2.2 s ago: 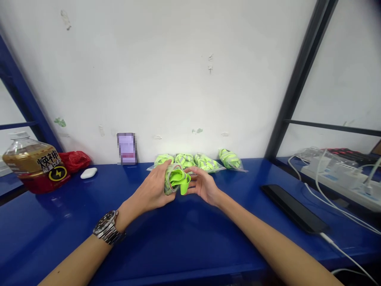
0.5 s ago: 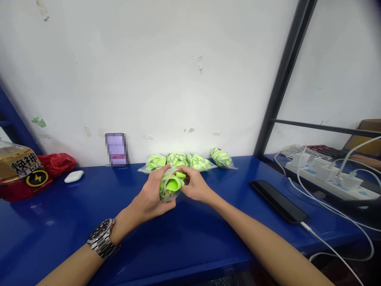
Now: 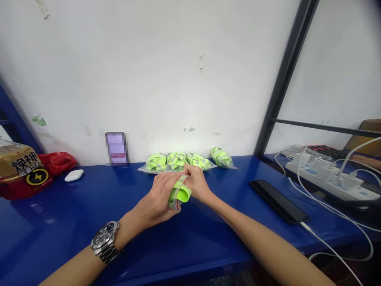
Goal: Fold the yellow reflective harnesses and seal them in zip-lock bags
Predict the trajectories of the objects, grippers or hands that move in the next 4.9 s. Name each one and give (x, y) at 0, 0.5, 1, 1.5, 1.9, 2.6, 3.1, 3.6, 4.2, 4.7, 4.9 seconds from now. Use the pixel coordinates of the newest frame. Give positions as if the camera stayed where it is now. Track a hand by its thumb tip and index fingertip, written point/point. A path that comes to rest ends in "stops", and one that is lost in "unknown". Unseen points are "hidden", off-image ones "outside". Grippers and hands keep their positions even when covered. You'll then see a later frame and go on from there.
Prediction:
yellow reflective harness: (179, 193) (179, 192) (182, 195) (174, 186) (174, 188) (173, 194) (176, 195) (150, 190) (150, 190) (152, 189) (152, 188)
clear zip-lock bag: (176, 194) (174, 194) (178, 197) (170, 187) (173, 190) (172, 194) (176, 198) stops
left hand: (176, 199)/(182, 175) (174, 198)/(181, 175) (178, 199)/(186, 178) (171, 192)/(174, 168) (173, 195)/(180, 174) (173, 196)/(179, 174) (176, 199)/(184, 178) (179, 197)/(185, 180) (176, 198)/(184, 179) (179, 200)/(188, 182) (180, 201)/(187, 181)
right hand: (178, 179)/(187, 179) (177, 184)/(182, 186) (178, 180)/(187, 185) (182, 183)/(180, 184) (174, 190)/(184, 184) (174, 197)/(184, 186) (174, 199)/(176, 193) (169, 194)/(174, 196) (169, 196)/(174, 193) (169, 199)/(170, 188) (169, 198)/(172, 183)

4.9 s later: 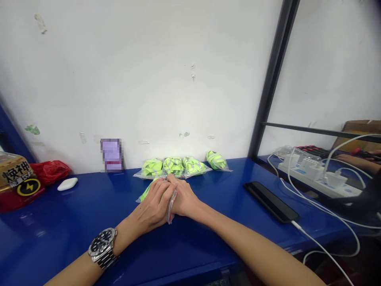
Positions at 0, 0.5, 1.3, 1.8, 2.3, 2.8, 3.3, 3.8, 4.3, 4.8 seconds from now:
yellow reflective harness: (146, 193) (168, 194) (166, 179) (170, 183) (172, 191) (177, 192) (168, 187) (166, 190) (174, 185) (174, 188)
clear zip-lock bag: (171, 203) (168, 197) (166, 179) (170, 180) (172, 187) (177, 188) (168, 184) (166, 187) (174, 182) (174, 186)
left hand: (173, 205)/(179, 185) (170, 203)/(174, 178) (157, 185)/(158, 183) (156, 169)/(155, 170) (157, 168)/(155, 171) (159, 167)/(155, 170) (151, 163)/(153, 162) (155, 165)/(156, 162) (152, 166)/(150, 170) (153, 172)/(154, 172)
right hand: (163, 203)/(166, 188) (173, 204)/(167, 181) (183, 170)/(180, 166) (194, 167)/(188, 173) (187, 162)/(190, 165) (191, 164)/(194, 166) (193, 163)/(193, 162) (184, 171)/(183, 164) (189, 160)/(188, 163) (194, 164)/(192, 165)

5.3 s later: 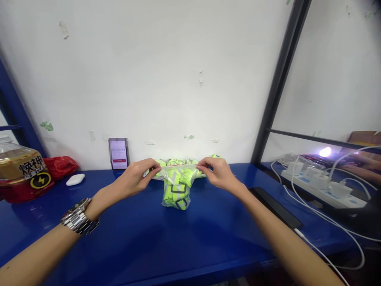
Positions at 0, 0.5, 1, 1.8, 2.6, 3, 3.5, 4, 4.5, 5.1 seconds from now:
yellow reflective harness: (177, 190) (176, 190) (176, 190) (177, 192) (176, 192) (174, 192) (173, 193) (173, 195) stops
clear zip-lock bag: (177, 188) (176, 187) (176, 188) (177, 190) (176, 189) (174, 189) (173, 192) (173, 194) stops
left hand: (159, 171)/(159, 172) (159, 171)/(161, 171) (162, 171)/(162, 173) (165, 173)/(166, 174) (165, 174)/(165, 175) (164, 174)/(164, 178) (166, 177)/(165, 181) (170, 179)/(167, 183) (170, 181)/(167, 186) (163, 182)/(167, 187)
right hand: (198, 167)/(199, 170) (198, 168)/(198, 172) (194, 170)/(194, 173) (189, 171)/(189, 173) (186, 171)/(184, 173) (184, 172)/(182, 175) (182, 175)/(180, 176) (181, 177)/(179, 181) (179, 177)/(177, 181) (179, 178)/(178, 186)

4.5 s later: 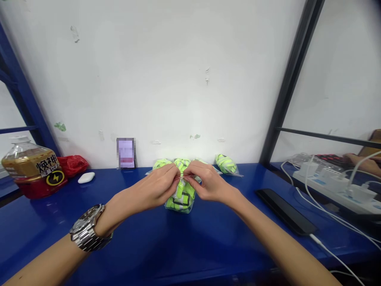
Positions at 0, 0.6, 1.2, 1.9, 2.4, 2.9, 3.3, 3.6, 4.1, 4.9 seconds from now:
yellow reflective harness: (180, 196) (181, 198) (178, 194) (178, 195) (180, 198) (177, 193) (173, 205) (173, 205) (178, 204) (242, 164)
clear zip-lock bag: (180, 195) (181, 197) (178, 192) (178, 194) (180, 196) (177, 195) (173, 212) (174, 212) (180, 209) (242, 165)
left hand: (179, 181)/(176, 186) (171, 182)/(176, 188) (160, 177)/(159, 183) (174, 192)/(172, 177) (180, 213)/(183, 190) (168, 202)/(175, 187) (163, 202)/(173, 189) (160, 202)/(174, 192) (166, 202)/(175, 187) (152, 180)/(158, 181)
right hand: (188, 178)/(186, 181) (188, 178)/(187, 186) (199, 176)/(195, 179) (182, 201)/(183, 176) (186, 190)/(180, 182) (196, 184)/(183, 189) (181, 226)/(171, 199) (187, 217)/(170, 195) (195, 210)/(178, 196) (244, 171)/(244, 159)

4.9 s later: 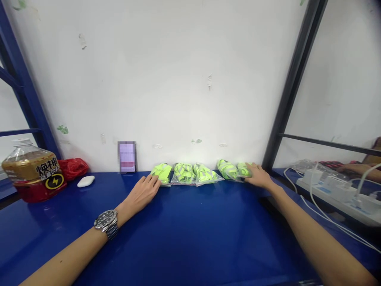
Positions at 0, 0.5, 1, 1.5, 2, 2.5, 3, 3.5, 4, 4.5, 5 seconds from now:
yellow reflective harness: (161, 172) (168, 186) (167, 185) (174, 190) (173, 191) (168, 184) (172, 188) (179, 196) (186, 189) (201, 193) (202, 201)
clear zip-lock bag: (162, 174) (168, 189) (170, 188) (176, 194) (177, 192) (173, 185) (176, 191) (182, 197) (171, 189) (146, 188) (150, 191)
left hand: (153, 185)/(159, 186) (166, 184)/(165, 191) (183, 191)/(179, 197) (167, 187)/(165, 193) (159, 179)/(159, 180) (151, 171)/(152, 185) (152, 172)/(150, 188) (163, 181)/(158, 196) (151, 173)/(153, 183) (127, 172)/(128, 180) (161, 188)/(153, 189)
right hand: (247, 178)/(246, 164) (190, 188)/(190, 191) (180, 187)/(181, 197) (188, 192)/(194, 199) (187, 188)/(192, 192) (195, 181)/(200, 182) (193, 184)/(191, 185) (185, 197)/(186, 193) (197, 188)/(202, 189) (204, 182)/(207, 181) (203, 182)/(212, 186)

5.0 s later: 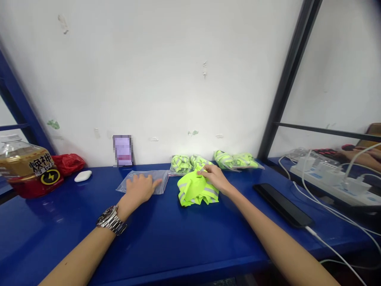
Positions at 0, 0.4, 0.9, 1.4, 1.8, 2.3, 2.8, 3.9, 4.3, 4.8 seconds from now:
yellow reflective harness: (197, 189) (196, 191) (196, 192) (195, 192) (193, 194) (194, 197) (192, 184) (196, 192) (195, 183) (183, 181)
clear zip-lock bag: (145, 182) (154, 185) (156, 178) (156, 174) (149, 174) stops
left hand: (158, 180)/(150, 180) (147, 185)/(159, 176) (160, 180)/(158, 182) (153, 170)/(151, 171) (131, 166)/(128, 176) (176, 182)/(175, 178) (183, 192)/(183, 167) (183, 190)/(184, 175) (183, 184)/(186, 172) (166, 162)/(167, 167)
right hand: (198, 172)/(208, 176) (196, 174)/(205, 178) (195, 173)/(205, 179) (196, 169)/(205, 180) (195, 170)/(202, 183) (193, 172)/(197, 181) (198, 161)/(198, 166) (194, 164)/(197, 175) (204, 154)/(199, 155) (199, 160)/(202, 154)

